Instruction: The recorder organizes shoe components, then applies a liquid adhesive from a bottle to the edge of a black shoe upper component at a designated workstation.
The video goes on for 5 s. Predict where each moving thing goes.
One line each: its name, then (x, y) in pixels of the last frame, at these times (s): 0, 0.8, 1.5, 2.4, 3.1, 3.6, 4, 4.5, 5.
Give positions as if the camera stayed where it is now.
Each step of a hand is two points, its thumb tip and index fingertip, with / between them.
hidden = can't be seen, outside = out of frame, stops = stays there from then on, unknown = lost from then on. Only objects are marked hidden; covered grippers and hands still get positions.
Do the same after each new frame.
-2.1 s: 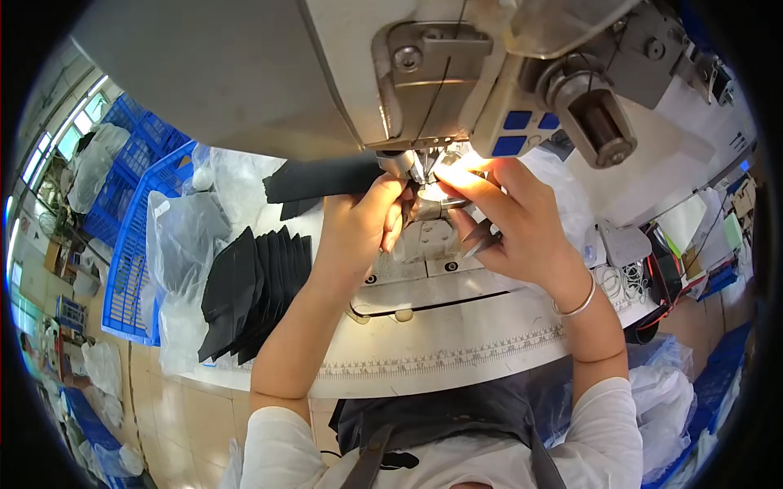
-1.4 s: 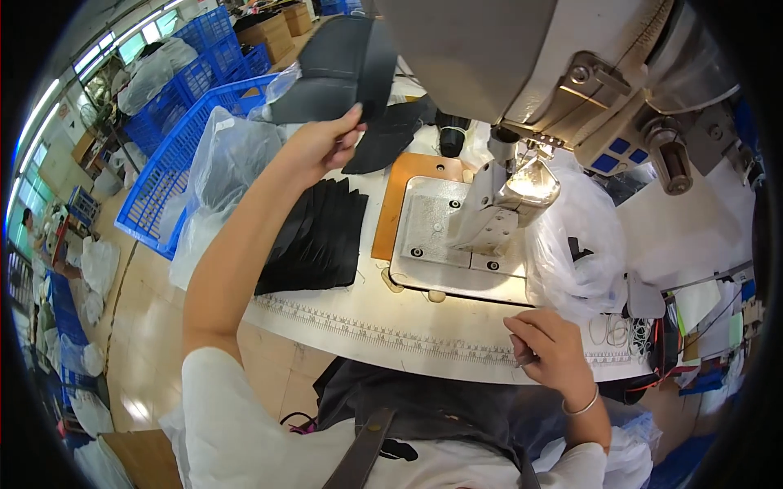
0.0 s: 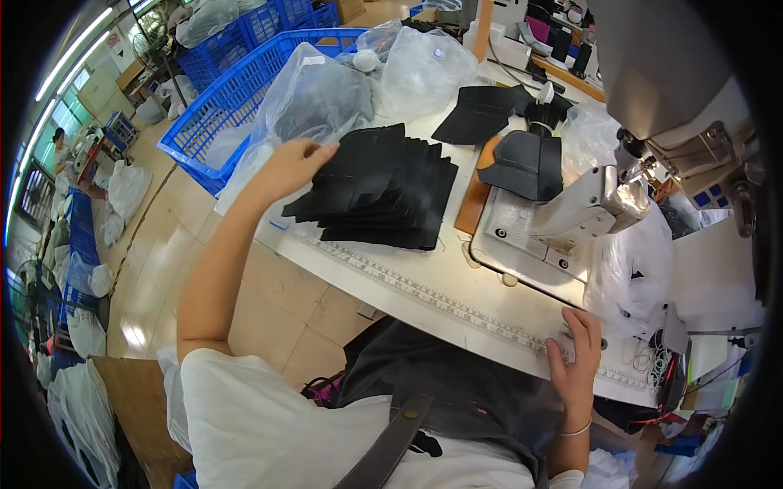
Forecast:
stack of black shoe upper pieces: (385, 193) (379, 181) (441, 225) (482, 262) (478, 263) (489, 280) (496, 280) (488, 275) (502, 276)
left hand: (335, 147)/(319, 156) (348, 169)/(332, 154) (405, 266)/(367, 167) (443, 298)/(428, 188) (441, 294)/(412, 191) (445, 304)/(437, 200) (455, 295)/(445, 207) (456, 289)/(448, 211) unknown
right hand: (549, 343)/(571, 309) (422, 168)/(436, 183) (449, 260)/(468, 197) (462, 324)/(542, 230) (498, 328)/(541, 222) (466, 319)/(537, 227) (494, 321)/(573, 238) (515, 330)/(517, 311) (506, 343)/(509, 339)

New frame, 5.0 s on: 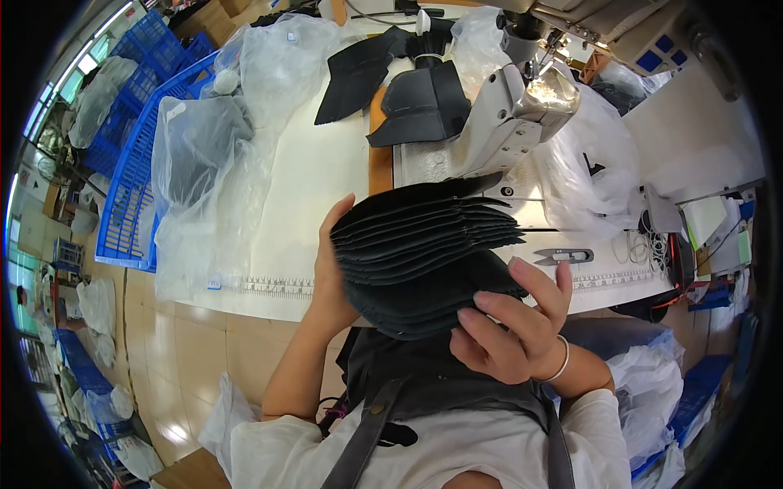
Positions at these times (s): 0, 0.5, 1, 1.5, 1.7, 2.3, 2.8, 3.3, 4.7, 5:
stack of black shoe upper pieces: (423, 257) (419, 256) (419, 257) (418, 258) (420, 257) (488, 251) (513, 263) (533, 299) (488, 289) (437, 305)
clear plastic bag with blue label: (206, 247) (206, 247) (206, 247) (206, 247) (206, 247) (206, 247) (176, 247) (271, 248) (333, 244) (284, 216)
right hand: (468, 320)/(467, 318) (466, 318)/(461, 313) (475, 294)/(456, 249) (471, 297)/(464, 284) (471, 300)/(464, 277) (503, 269)/(504, 223) (545, 259)/(516, 244) (576, 285)/(529, 262) (533, 283)/(490, 241) (445, 306)/(429, 282)

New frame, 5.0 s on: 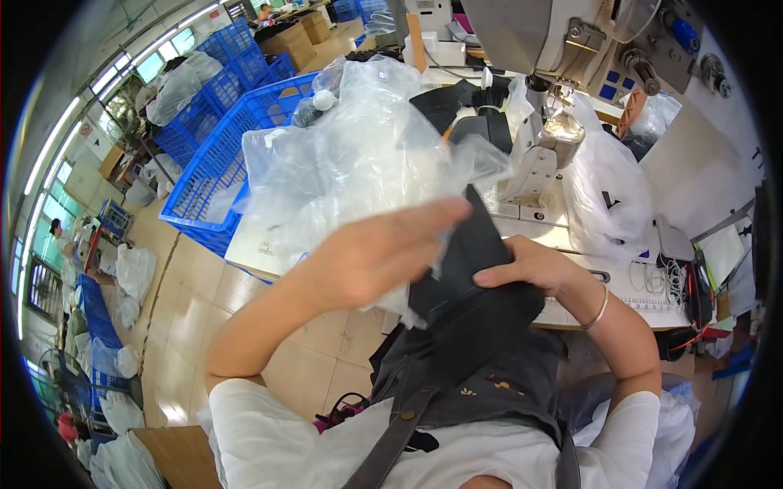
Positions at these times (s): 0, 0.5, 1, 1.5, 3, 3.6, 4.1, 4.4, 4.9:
stack of black shoe upper pieces: (471, 287) (441, 298) (459, 220) (421, 209) (417, 177) (291, 184) (273, 221) (185, 265) (219, 278)
clear plastic bag with blue label: (379, 183) (380, 204) (399, 173) (385, 152) (383, 155) (292, 174) (266, 201) (154, 233) (175, 262)
white-labeled clear bag of dark pieces: (279, 159) (279, 159) (279, 159) (279, 159) (279, 159) (279, 159) (279, 159) (305, 179) (332, 176)
left hand: (417, 258)/(428, 249) (440, 250)/(453, 243) (424, 272)/(428, 241) (350, 203)/(348, 198) (362, 216)/(351, 201) (297, 243)/(279, 204) (230, 205)/(219, 195) (124, 246)/(132, 244) (154, 256)/(162, 256)
right hand: (477, 282)/(468, 273) (454, 304)/(439, 263) (477, 214)/(473, 193) (462, 190)/(457, 179) (449, 158)/(452, 150) (307, 178)/(313, 171) (394, 173)/(397, 159) (317, 181)/(333, 185) (380, 162)/(372, 163)

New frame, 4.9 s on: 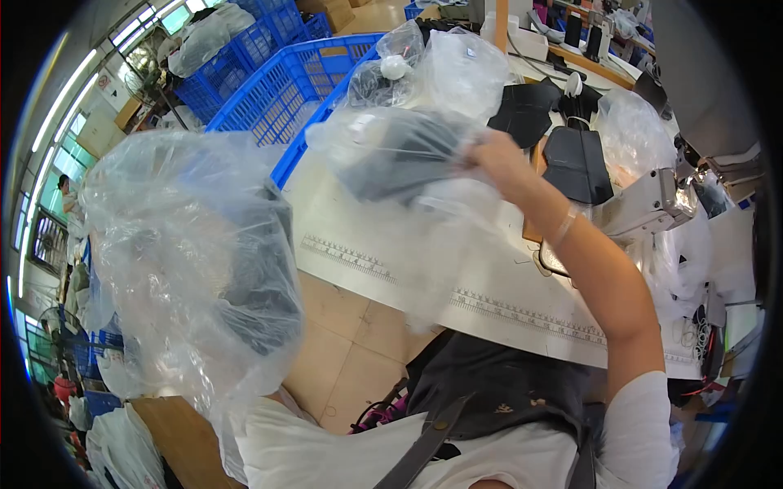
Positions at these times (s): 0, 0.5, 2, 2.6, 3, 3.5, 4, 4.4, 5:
stack of black shoe upper pieces: (251, 275) (324, 281) stops
clear plastic bag with blue label: (196, 269) (288, 305) stops
white-labeled clear bag of dark pieces: (404, 159) (481, 225) (578, 369) (529, 297) (385, 245) (365, 229) (375, 230) (383, 261) (398, 215)
left hand: (164, 242)/(175, 242) (376, 129)/(392, 137) (408, 189)/(414, 183) (497, 272)/(510, 217) (578, 283)/(607, 252) (598, 326)/(634, 297) (219, 173)/(274, 143) (352, 220)/(404, 195) (451, 333)/(454, 245)
right hand: (470, 157)/(459, 154) (505, 182)/(514, 173) (623, 309)/(585, 261) (562, 269)/(543, 240) (448, 245)/(436, 197) (402, 219)/(402, 209) (474, 269)/(468, 254) (415, 274)/(387, 229) (483, 327)/(469, 299)

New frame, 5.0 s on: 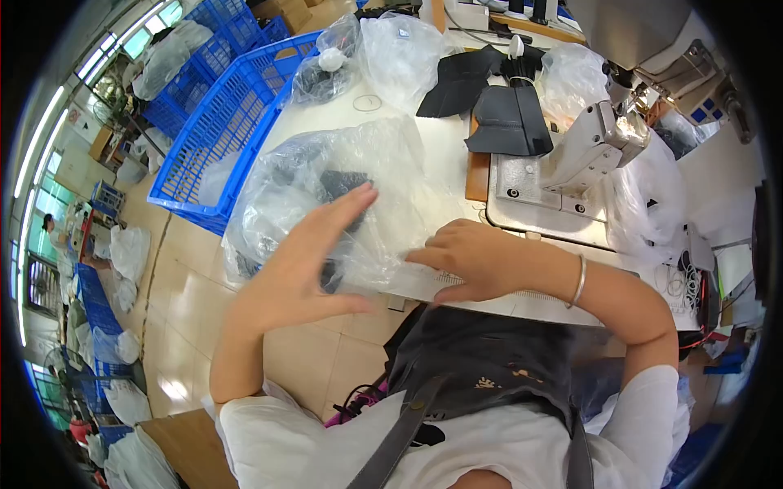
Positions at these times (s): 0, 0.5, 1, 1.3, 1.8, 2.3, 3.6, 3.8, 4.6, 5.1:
clear plastic bag with blue label: (349, 232) (328, 241) (323, 245) (325, 239) (340, 224) (340, 217) (608, 438) hidden (594, 386) (566, 389)
white-labeled clear bag of dark pieces: (306, 189) (292, 197) (298, 195) (291, 192) (319, 198) (319, 196) (552, 378) (544, 373) (531, 363) (502, 370)
left hand: (371, 291)/(367, 210) (314, 300)/(293, 284) (330, 200)/(336, 194) (344, 224)/(339, 185) (439, 270)/(433, 243) (377, 156)/(387, 147) unknown
right hand: (435, 293)/(418, 267) (417, 285)/(406, 257) (403, 292)/(385, 263) (454, 219)/(447, 202) (439, 147)/(443, 159) (386, 204)/(388, 160) unknown

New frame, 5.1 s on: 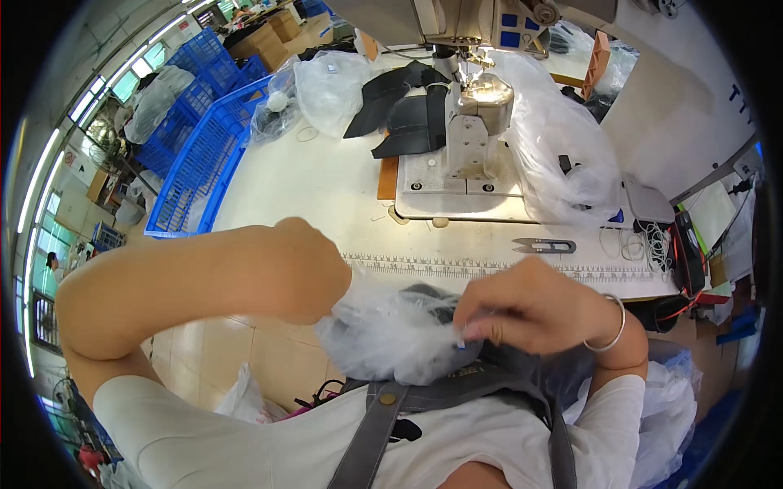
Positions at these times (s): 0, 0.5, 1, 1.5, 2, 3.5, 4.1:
clear plastic bag with blue label: (398, 333) (403, 343) (409, 332) (406, 324) (384, 333) (391, 322) (402, 310)
white-labeled clear bag of dark pieces: (391, 336) (405, 342) (420, 337) (413, 330) (391, 340) (397, 328) (412, 315)
left hand: (321, 312)/(295, 291) (372, 328)/(333, 361) (398, 347)/(412, 329) (376, 311)/(365, 282) (366, 317)/(367, 300) (353, 324)/(346, 318) (392, 325)/(388, 324)
right hand: (475, 330)/(470, 320) (480, 403)/(471, 398) (387, 294)/(384, 278) (379, 279)/(379, 274) (395, 316)/(351, 254) (444, 316)/(461, 311) (389, 282)/(398, 284)

